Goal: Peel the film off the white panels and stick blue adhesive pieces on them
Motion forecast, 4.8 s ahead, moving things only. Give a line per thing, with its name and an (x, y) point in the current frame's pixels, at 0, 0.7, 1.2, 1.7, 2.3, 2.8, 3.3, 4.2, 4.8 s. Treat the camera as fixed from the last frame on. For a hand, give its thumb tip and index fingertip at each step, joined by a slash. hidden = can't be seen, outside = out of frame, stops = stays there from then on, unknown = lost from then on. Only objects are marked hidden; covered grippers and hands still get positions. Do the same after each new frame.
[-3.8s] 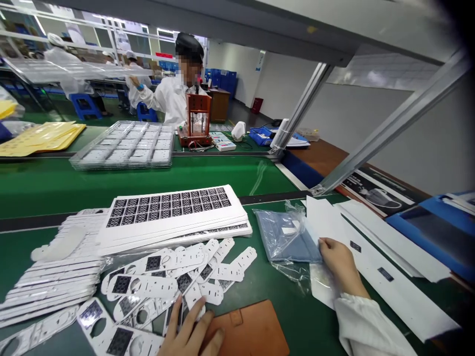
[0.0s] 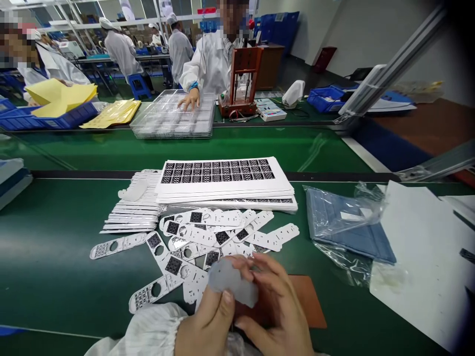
blue adhesive piece: (233, 282) (255, 299) (259, 298) (270, 299) (270, 298) (271, 298) (269, 297) (268, 297) (278, 291)
left hand: (232, 296)/(241, 263) (227, 298)/(238, 294) (235, 298)/(240, 296) (240, 301)/(240, 297) (241, 301)/(242, 299) (244, 305)/(244, 297) (241, 307)/(242, 297) (238, 305)/(236, 303) (225, 299)/(227, 293)
right hand: (244, 306)/(248, 271) (276, 310)/(266, 301) (280, 309)/(268, 298) (307, 306)/(301, 282) (305, 307)/(299, 296) (321, 319)/(307, 305) (307, 302)/(299, 299) (305, 301)/(303, 305) (240, 290)/(230, 286)

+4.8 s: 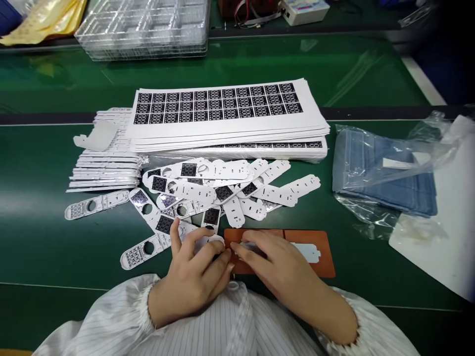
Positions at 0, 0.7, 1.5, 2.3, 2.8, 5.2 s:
left hand: (228, 259)/(230, 252) (226, 257)/(228, 255) (235, 262)/(240, 250) (231, 261)/(235, 251) (231, 265)/(236, 255) (245, 272)/(232, 242)
right hand: (246, 250)/(234, 244) (244, 254)/(236, 247) (254, 251)/(242, 239) (247, 255)/(237, 255) (257, 254)/(243, 252) unknown

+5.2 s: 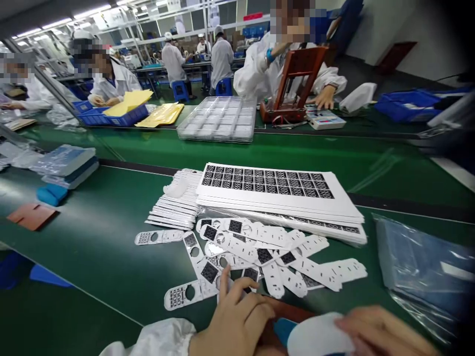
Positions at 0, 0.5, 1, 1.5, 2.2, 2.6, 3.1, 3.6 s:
white release film: hidden (196, 216) (188, 194) stops
left hand: (292, 352)/(276, 313) (192, 219)/(192, 223) unknown

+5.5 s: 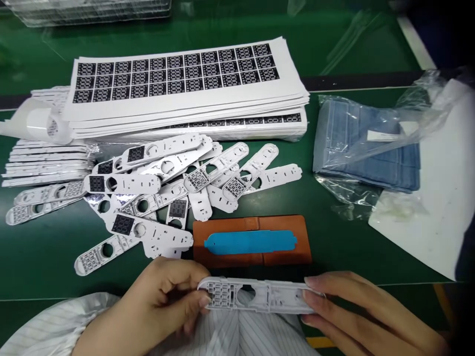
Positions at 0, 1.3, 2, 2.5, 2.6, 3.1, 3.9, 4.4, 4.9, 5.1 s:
white plastic panel: (260, 296) (252, 242) (252, 243) (250, 243) (250, 243) (253, 244) (256, 244) (252, 243) stops
left hand: (210, 290)/(209, 306) (214, 249)/(212, 229) stops

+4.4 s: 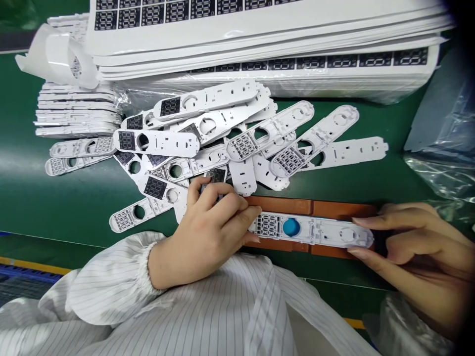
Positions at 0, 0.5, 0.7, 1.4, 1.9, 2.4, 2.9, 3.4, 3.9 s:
blue adhesive piece: (291, 226) (291, 226) (291, 226) (291, 226) (291, 226) (298, 229) (305, 231) (360, 215) outside
white plastic panel: (310, 230) (309, 230) (309, 230) (333, 232) (334, 233) (334, 233) (334, 235) (367, 207) outside
left hand: (260, 230)/(257, 210) (256, 229)/(255, 210) (255, 229)/(256, 210) (253, 229)/(272, 214) (246, 230)/(274, 211) (249, 229)/(269, 214) (245, 228)/(273, 214) (245, 231)/(264, 206) (238, 225)/(257, 218)
right hand: (349, 241)/(390, 268) (349, 241)/(387, 266) (351, 243)/(389, 267) (359, 244)/(409, 265) (355, 244)/(404, 263) (353, 242)/(438, 275) (352, 243)/(421, 276) outside/(438, 223) (390, 223)/(379, 197)

